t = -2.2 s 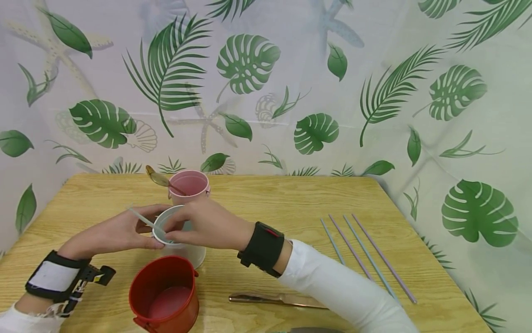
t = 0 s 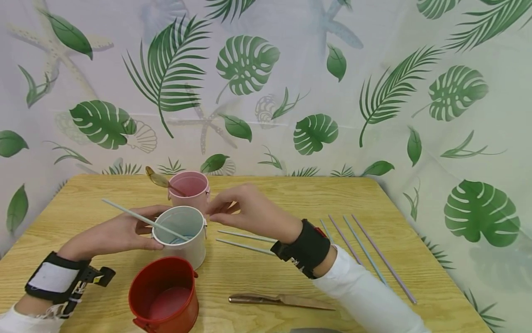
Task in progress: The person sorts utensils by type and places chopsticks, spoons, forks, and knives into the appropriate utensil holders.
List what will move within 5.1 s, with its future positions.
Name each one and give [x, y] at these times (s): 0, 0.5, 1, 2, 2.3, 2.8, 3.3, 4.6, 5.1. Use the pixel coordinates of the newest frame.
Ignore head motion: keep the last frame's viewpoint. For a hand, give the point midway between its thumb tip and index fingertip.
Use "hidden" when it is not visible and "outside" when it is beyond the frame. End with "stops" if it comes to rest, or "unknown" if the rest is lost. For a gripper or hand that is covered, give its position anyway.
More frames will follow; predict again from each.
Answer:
right hand: [222, 214] [248, 208] [265, 209] [275, 222] [274, 228] [274, 232] stops

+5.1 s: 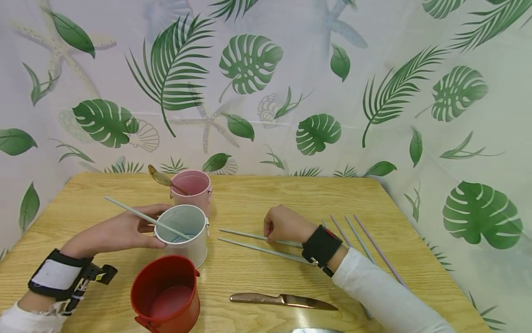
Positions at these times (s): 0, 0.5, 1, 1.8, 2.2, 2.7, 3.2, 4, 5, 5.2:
pale green chopstick: [267, 239] [267, 235] [264, 229] [256, 217] [248, 211] [236, 199] [221, 184] [192, 174] [173, 205] [167, 212]
right hand: [275, 234] [276, 231] [275, 225] [266, 215] [259, 209] [248, 200] [236, 188] [212, 184] [193, 208] [190, 215]

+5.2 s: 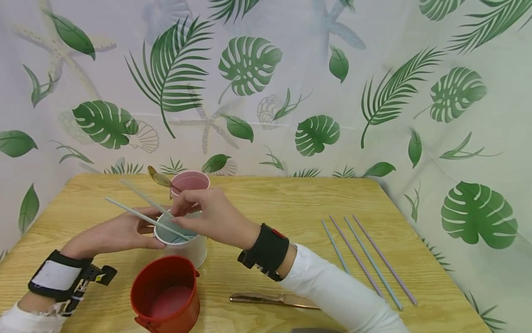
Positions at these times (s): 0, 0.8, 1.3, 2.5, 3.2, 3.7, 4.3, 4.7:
pale green chopstick: [166, 213] [157, 225] [155, 231] [156, 226] stops
right hand: [190, 216] [185, 227] [183, 232] [185, 230] [204, 217] [236, 214] [262, 214] [268, 216]

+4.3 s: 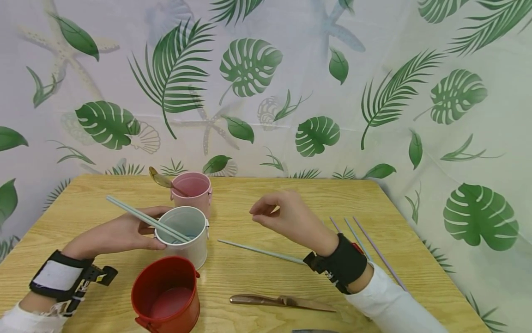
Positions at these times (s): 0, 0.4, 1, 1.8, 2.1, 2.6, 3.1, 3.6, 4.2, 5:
pale green chopstick: [267, 253] [267, 253] [267, 253] [267, 253] [267, 253] [268, 251] [267, 249] [266, 254] [264, 247] [258, 226]
right hand: [262, 214] [268, 216] [271, 234] [272, 243] [272, 244] [272, 246] [272, 246] [273, 246] [272, 240] [268, 227]

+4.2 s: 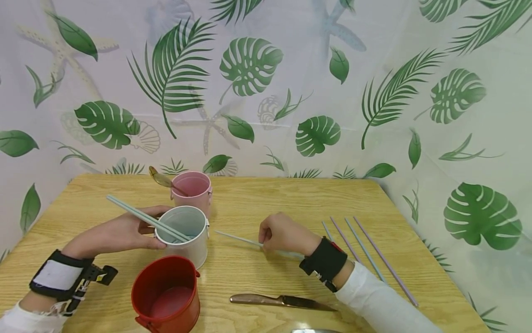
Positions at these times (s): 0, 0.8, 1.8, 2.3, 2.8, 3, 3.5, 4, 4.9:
pale green chopstick: [264, 246] [258, 231] [239, 206] [224, 189] [207, 177] [203, 174] [193, 172] [183, 186] [171, 201]
right hand: [272, 239] [268, 226] [250, 204] [236, 189] [224, 181] [221, 181] [213, 180] [201, 192] [192, 203]

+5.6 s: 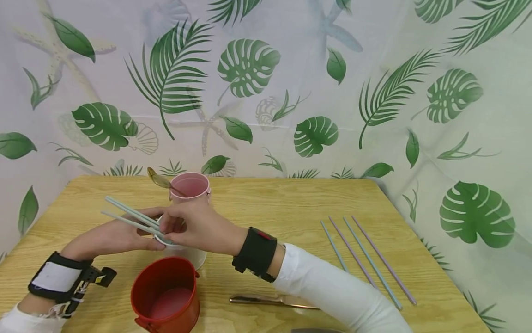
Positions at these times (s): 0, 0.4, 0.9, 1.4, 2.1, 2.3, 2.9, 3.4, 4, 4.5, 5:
right hand: [180, 231] [180, 233] [181, 234] [181, 233] [190, 220] [198, 213] [246, 204] [286, 205] [325, 211] [334, 227] [338, 242]

